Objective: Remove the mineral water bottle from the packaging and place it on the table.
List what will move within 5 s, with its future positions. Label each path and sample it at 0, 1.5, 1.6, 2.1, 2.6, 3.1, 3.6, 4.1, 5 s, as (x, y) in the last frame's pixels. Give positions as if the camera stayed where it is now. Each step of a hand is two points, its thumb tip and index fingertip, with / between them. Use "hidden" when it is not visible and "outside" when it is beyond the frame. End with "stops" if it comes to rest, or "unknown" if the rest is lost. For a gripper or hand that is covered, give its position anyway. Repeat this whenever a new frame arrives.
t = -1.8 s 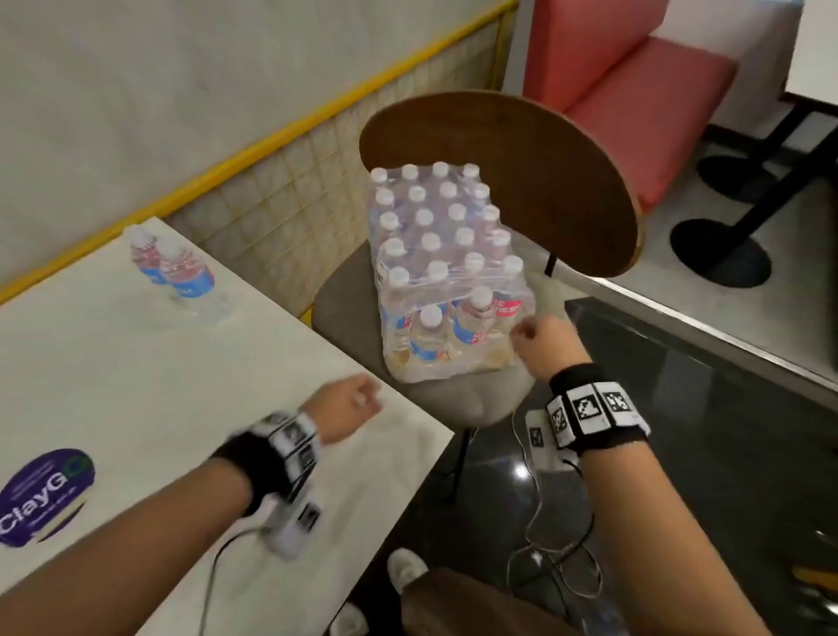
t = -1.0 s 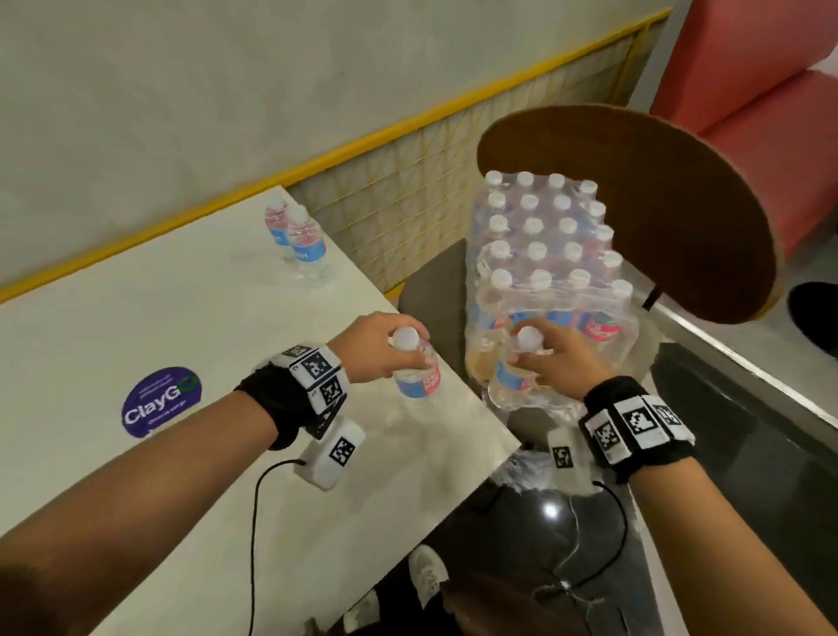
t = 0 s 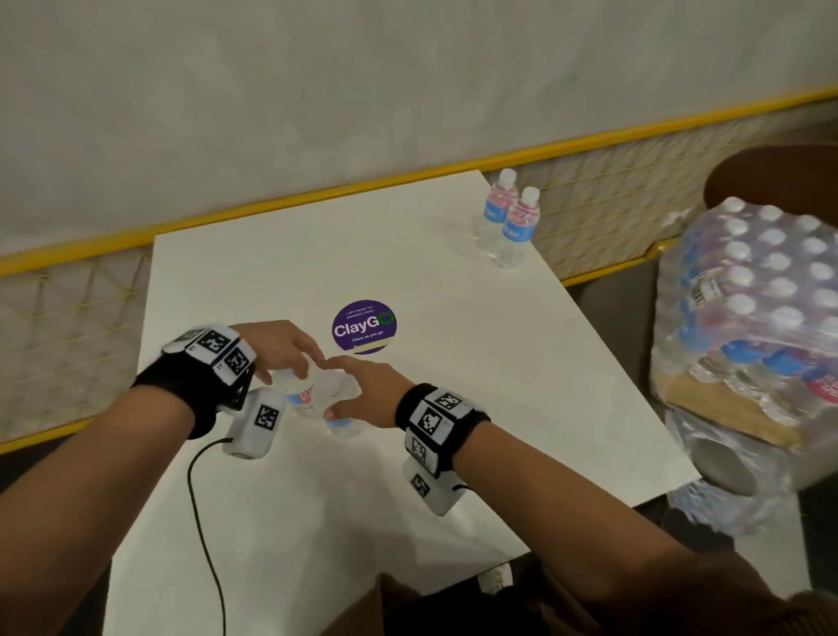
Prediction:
small water bottle: (766, 341) (753, 360) (752, 363) (766, 365) (611, 374) (403, 368) (389, 383) hidden hidden
small water bottle: (816, 348) (816, 348) (816, 348) (804, 355) (688, 387) (436, 437) (354, 433) (355, 440) (355, 440)
small water bottle: (830, 381) (830, 381) (830, 381) (830, 381) (830, 381) (830, 381) (830, 381) (830, 381) (789, 377)
small water bottle: (711, 333) (711, 333) (711, 333) (711, 333) (711, 333) (711, 333) (711, 333) (711, 333) (745, 328)
left hand: (300, 374)/(324, 369) (760, 389)/(780, 337) (757, 389)/(771, 348) (772, 370)/(788, 352) (631, 356)/(609, 337) (412, 354)/(417, 336) (376, 376)/(404, 377) (622, 367)/(629, 355) (770, 379)/(757, 327)
right hand: (327, 413)/(328, 370) (754, 356)/(758, 360) (770, 358)/(770, 358) (797, 342)/(808, 356) (694, 374)/(701, 361) (428, 436)/(436, 411) (341, 446)/(346, 399) (592, 420)/(593, 406) (792, 372)/(804, 371)

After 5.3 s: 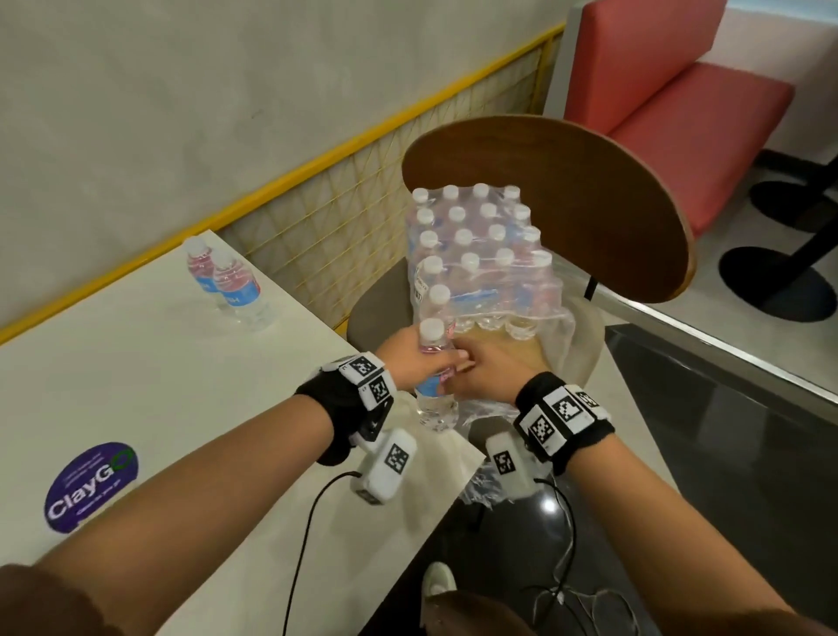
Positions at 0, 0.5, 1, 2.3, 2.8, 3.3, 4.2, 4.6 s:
small water bottle: (436, 374) (334, 411) (156, 511) (111, 612) outside (20, 631) outside outside
small water bottle: (437, 304) (445, 324) (359, 453) (142, 517) (142, 517) (117, 535) outside outside
left hand: (468, 358)/(456, 351) (357, 398)/(346, 386) (157, 514)/(182, 481) outside outside outside outside (284, 478)/(290, 473)
right hand: (442, 385)/(436, 362) (432, 343)/(444, 322) (374, 471)/(358, 422) outside/(112, 600) outside/(187, 562) (101, 584)/(146, 500) (117, 622)/(150, 540) (341, 492)/(349, 468)

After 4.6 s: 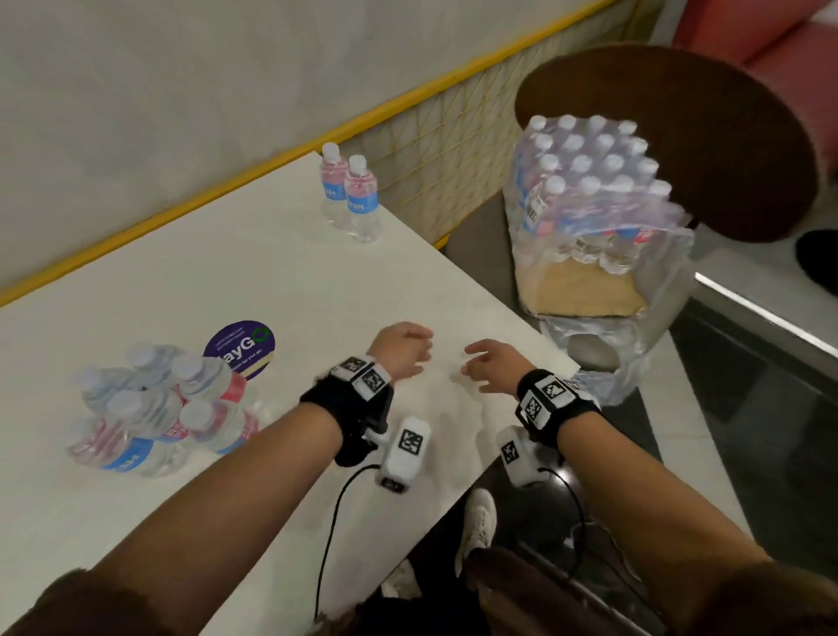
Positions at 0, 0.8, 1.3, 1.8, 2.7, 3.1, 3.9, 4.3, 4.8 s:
small water bottle: (220, 426) (220, 426) (220, 426) (220, 426) (220, 426) hidden hidden (181, 449) (174, 450)
small water bottle: (635, 229) (673, 196) (657, 212) (569, 262) (420, 319) (337, 364) (212, 433) (199, 440) (199, 440)
small water bottle: hidden (620, 208) (620, 208) (620, 208) (573, 279) (466, 344) (305, 408) (295, 408) (273, 422)
left hand: (428, 345)/(437, 339) (576, 250)/(571, 205) (575, 253)/(572, 220) (574, 278)/(546, 250) (445, 322)/(417, 289) (368, 362)/(351, 328) (248, 437)/(226, 373) (200, 467)/(94, 406) (219, 465)/(72, 457)
right hand: (462, 372)/(464, 357) (616, 233)/(648, 226) (637, 260)/(651, 251) (553, 312)/(552, 283) (557, 293)/(567, 262) (464, 356)/(465, 316) (315, 436)/(326, 375) (296, 441)/(312, 390) (285, 454)/(292, 401)

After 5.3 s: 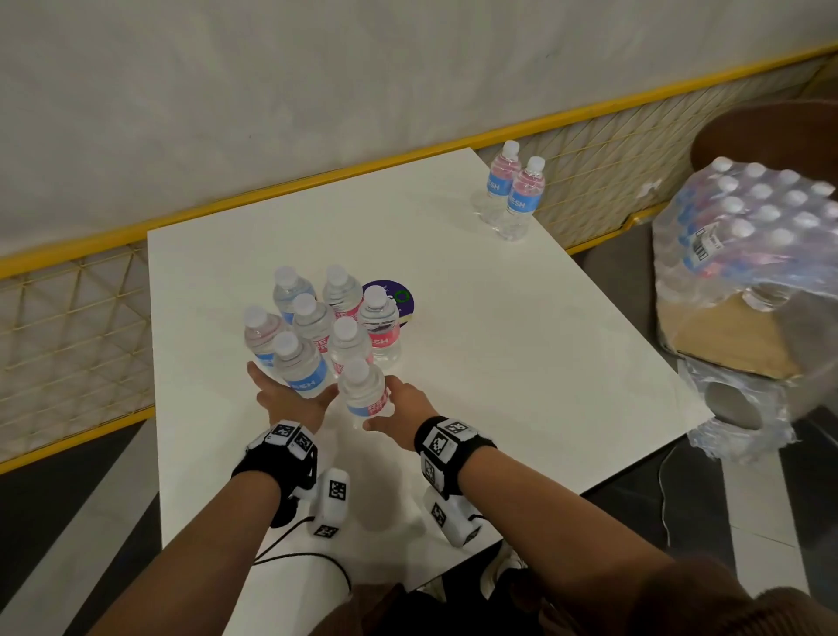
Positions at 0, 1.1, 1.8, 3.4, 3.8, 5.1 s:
small water bottle: (763, 260) (763, 260) (769, 256) (665, 257) stops
small water bottle: (719, 252) (719, 252) (719, 252) (740, 310) (637, 330) hidden
plastic-wrapped pack of water bottles: (749, 262) (749, 262) (761, 255) (822, 238) stops
left hand: (337, 389)/(254, 365) (693, 311)/(708, 313) (709, 297)/(716, 260) (694, 369)/(657, 328) (644, 359)/(636, 331) (742, 305)/(750, 281)
right hand: (363, 424)/(379, 383) (628, 413)/(623, 400) (750, 274)/(749, 278) (740, 306)/(743, 286) (681, 330)/(673, 301) unknown

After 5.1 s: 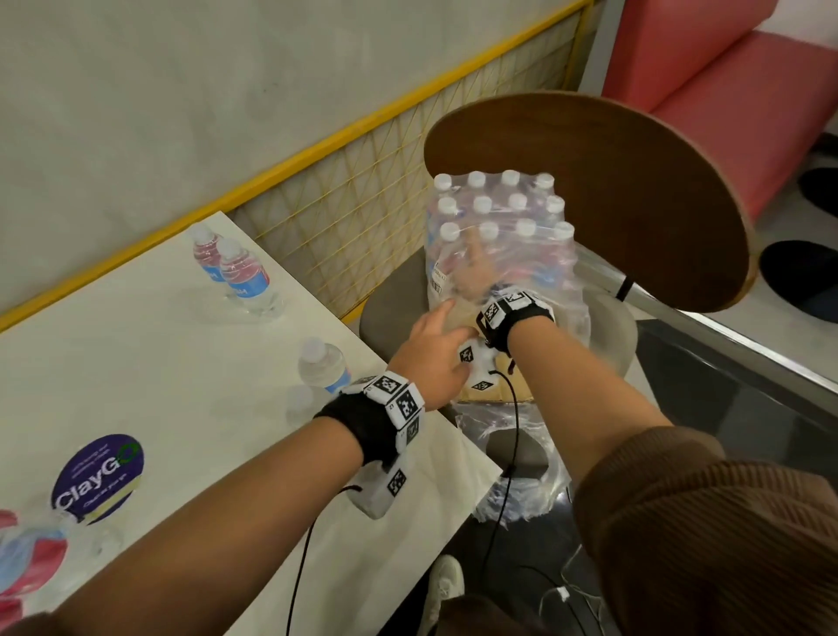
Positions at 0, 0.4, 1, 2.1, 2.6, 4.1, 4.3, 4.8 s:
small water bottle: (449, 258) (453, 261) (459, 269) (378, 425) (362, 431) hidden hidden (346, 413)
small water bottle: (488, 249) (488, 249) (488, 249) (489, 259) (495, 317) (398, 430) (397, 428) (392, 421)
small water bottle: (524, 252) (524, 252) (524, 252) (524, 252) (524, 252) (512, 298) (494, 370) (404, 474)
left hand: (468, 361)/(475, 326) (455, 349)/(449, 296) (445, 347)/(441, 297) (398, 444)/(399, 403) (397, 427)/(401, 374) (401, 440)/(418, 406) (443, 444)/(442, 380) (422, 505)/(425, 480)

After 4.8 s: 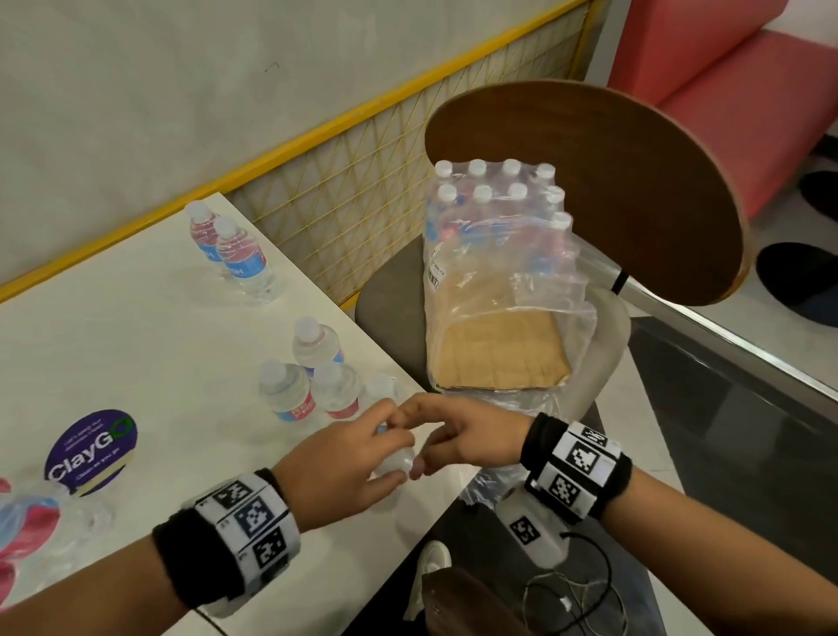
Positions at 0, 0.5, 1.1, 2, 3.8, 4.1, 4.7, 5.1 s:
small water bottle: (394, 452) (349, 448) hidden hidden (345, 444) stops
small water bottle: (557, 247) (557, 247) (540, 245) (453, 378) (414, 434) stops
small water bottle: (515, 215) (515, 215) (515, 215) (515, 215) hidden (519, 232) (444, 397) (434, 401)
plastic-wrapped pack of water bottles: (501, 271) (501, 271) (501, 271) (501, 271) (499, 250) (500, 250) (498, 274) (498, 274)
left hand: (411, 483)/(416, 460) (349, 446)/(352, 431) (415, 413)/(421, 390) (484, 356)/(471, 334) (474, 299)/(482, 269) (487, 302)/(487, 261) (353, 332)/(357, 298) (280, 361)/(272, 309)
right hand: (416, 469)/(391, 433) (501, 302)/(508, 301) (533, 299)/(549, 265) (461, 392)/(452, 334) unknown

